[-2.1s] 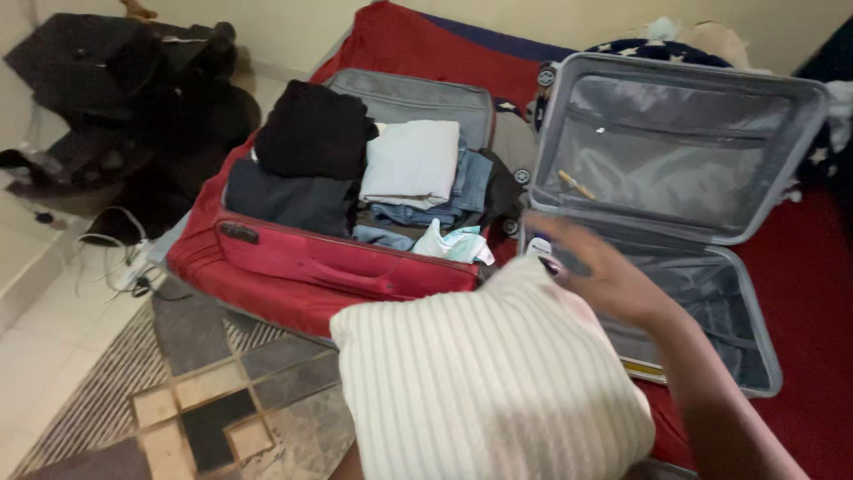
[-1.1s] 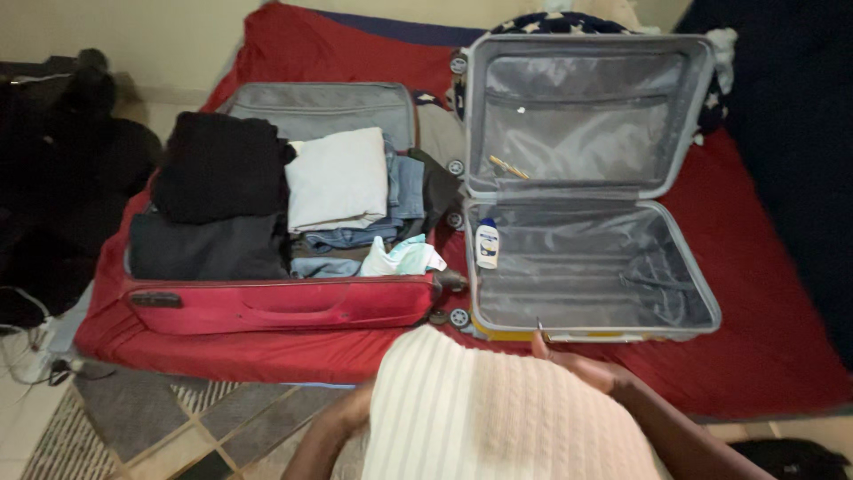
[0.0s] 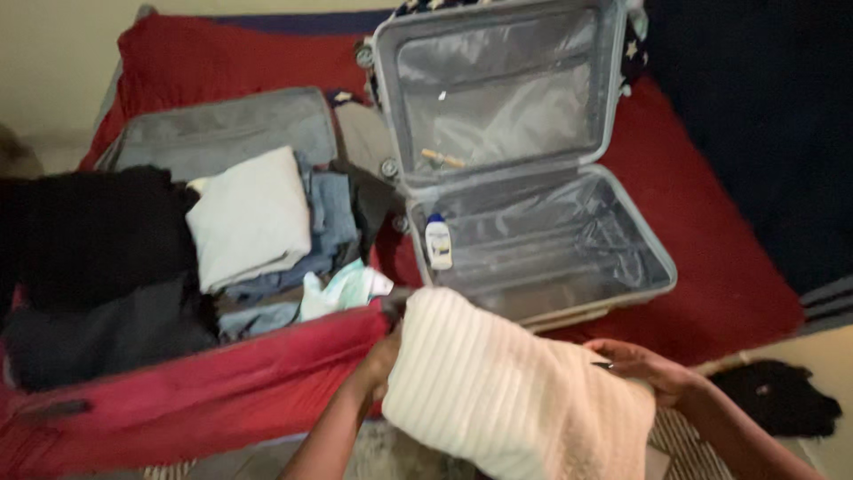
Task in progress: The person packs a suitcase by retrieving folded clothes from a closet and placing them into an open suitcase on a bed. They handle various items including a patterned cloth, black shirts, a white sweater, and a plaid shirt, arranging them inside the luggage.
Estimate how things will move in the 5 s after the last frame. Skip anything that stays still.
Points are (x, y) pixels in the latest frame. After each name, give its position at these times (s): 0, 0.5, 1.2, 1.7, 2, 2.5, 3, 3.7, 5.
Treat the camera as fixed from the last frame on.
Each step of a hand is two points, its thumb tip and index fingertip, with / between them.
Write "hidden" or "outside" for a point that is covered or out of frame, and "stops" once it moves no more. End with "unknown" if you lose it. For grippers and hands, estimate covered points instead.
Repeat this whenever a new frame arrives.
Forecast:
cream ribbed sweater: (517, 397) (548, 305) (496, 237) (482, 236) (492, 227) stops
left hand: (408, 319)/(434, 326) (468, 284)/(466, 280) (454, 223)/(450, 228) (448, 226)/(434, 234) (475, 241)/(464, 203) (444, 253)/(465, 227) (453, 260)/(468, 223) (484, 256)/(489, 212) (608, 311)/(603, 314)
right hand: (608, 369)/(577, 355) (663, 266)/(620, 281) (532, 215)/(536, 209) (514, 205)/(526, 223) (511, 217)/(525, 188) (529, 253)/(511, 214) (524, 255)/(513, 210) (518, 254)/(519, 207) (643, 347)/(661, 358)

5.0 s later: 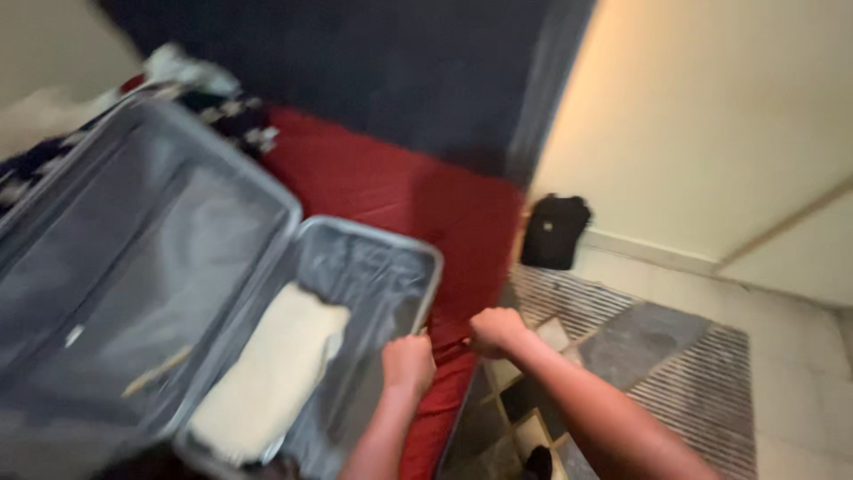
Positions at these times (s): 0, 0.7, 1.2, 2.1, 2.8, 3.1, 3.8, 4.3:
left hand: (423, 349)/(423, 354) (694, 385)/(700, 377) (771, 359)/(767, 347) outside outside outside outside outside
right hand: (467, 347)/(484, 337) (693, 375)/(684, 354) (840, 400)/outside outside outside outside outside outside

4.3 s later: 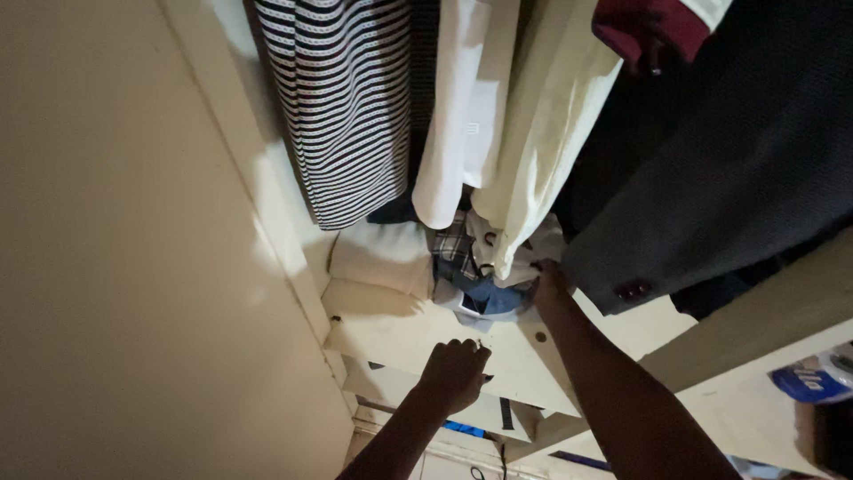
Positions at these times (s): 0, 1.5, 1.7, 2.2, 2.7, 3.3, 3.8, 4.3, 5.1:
white Adidas shirt with black stripes: (520, 251) outside outside outside outside outside hidden hidden hidden
left hand: (484, 380)/(480, 359) (586, 469)/(596, 458) outside outside outside outside unknown
right hand: (536, 252)/(531, 255) outside outside outside outside outside unknown

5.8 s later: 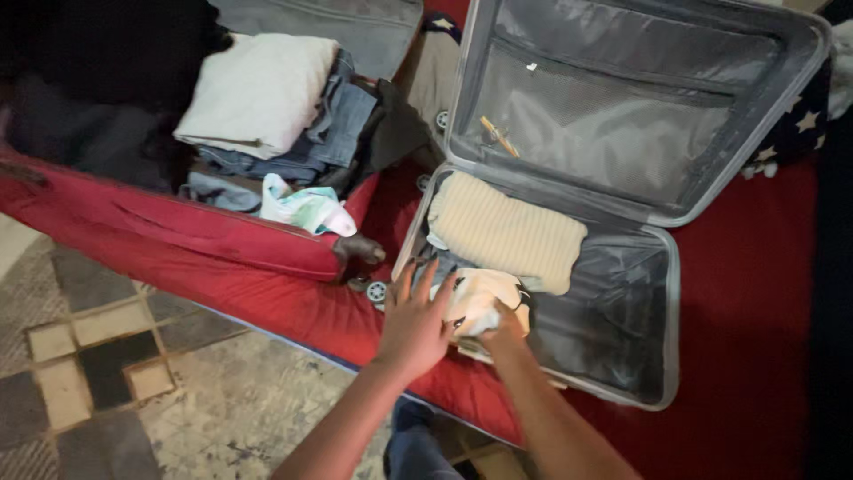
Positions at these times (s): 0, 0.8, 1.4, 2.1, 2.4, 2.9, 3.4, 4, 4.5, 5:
white Adidas shirt with black stripes: (480, 304) (474, 283) (465, 292) (465, 292) (465, 292) (465, 292) hidden hidden hidden hidden
left hand: (449, 322)/(451, 270) (454, 295)/(463, 249) (439, 291)/(464, 244) (438, 327)/(481, 293) (473, 388)/(520, 354) outside outside outside unknown
right hand: (491, 291)/(487, 291) (427, 334)/(434, 302) (466, 302)/(497, 251) (459, 370)/(505, 317) (491, 416)/(540, 366) outside outside outside unknown

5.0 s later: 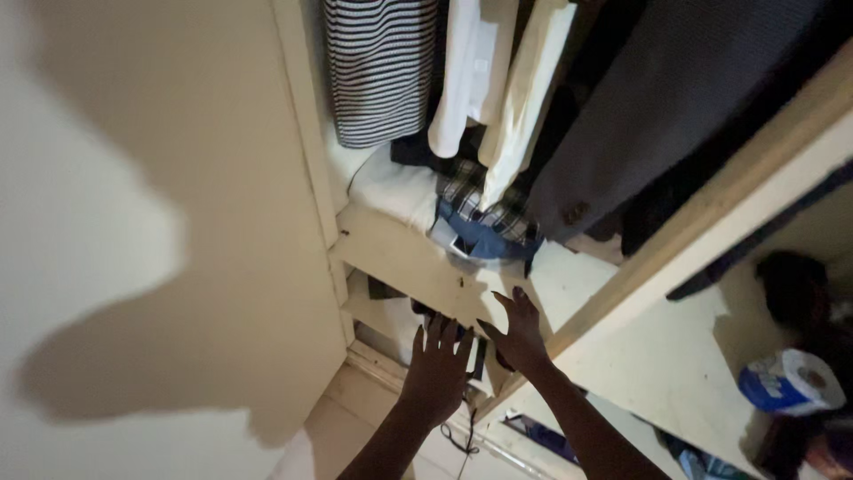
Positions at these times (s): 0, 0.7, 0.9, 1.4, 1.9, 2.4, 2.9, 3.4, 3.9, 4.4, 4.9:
black and white plaid shirt: (486, 207) (486, 207) (486, 207) (484, 199) (483, 199) (480, 243) (500, 292) (584, 473) outside outside hidden
left hand: (465, 378)/(464, 329) (475, 311)/(490, 257) (472, 293)/(485, 245) (450, 274)/(462, 221) (455, 271)/(465, 208) (485, 296)/(506, 241) (532, 340)/(545, 289) outside outside unknown
right hand: (483, 325)/(498, 292) (497, 253)/(496, 258) (509, 237)/(500, 237) (504, 206)/(505, 202) (513, 217)/(510, 208) (503, 291)/(509, 272) (519, 335)/(517, 319) outside outside outside unknown

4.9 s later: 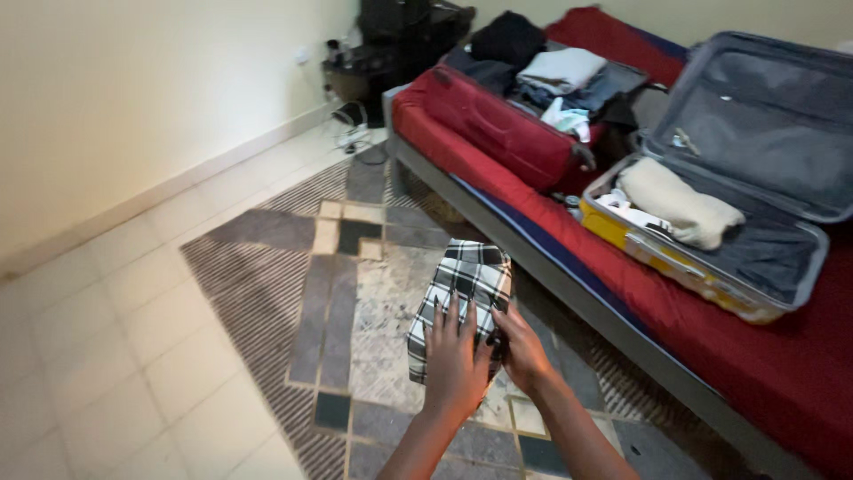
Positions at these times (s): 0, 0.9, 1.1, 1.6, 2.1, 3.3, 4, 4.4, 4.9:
black and white plaid shirt: (461, 311) (604, 212) (628, 214) (648, 229) (635, 239) (670, 185) (670, 185) hidden hidden
left hand: (488, 341)/(471, 302) (597, 202)/(598, 184) (618, 198)/(618, 168) (606, 211)/(607, 205) (609, 198)/(623, 189) (684, 161)/(716, 129) (781, 247)/(753, 253) (792, 386)/(767, 380) outside
right hand: (497, 312)/(488, 292) (628, 202)/(627, 195) (652, 203)/(651, 197) (680, 222)/(674, 227) (666, 245)/(657, 265) (697, 176)/(739, 154) (775, 267)/(759, 278) (764, 432)/(734, 434) outside

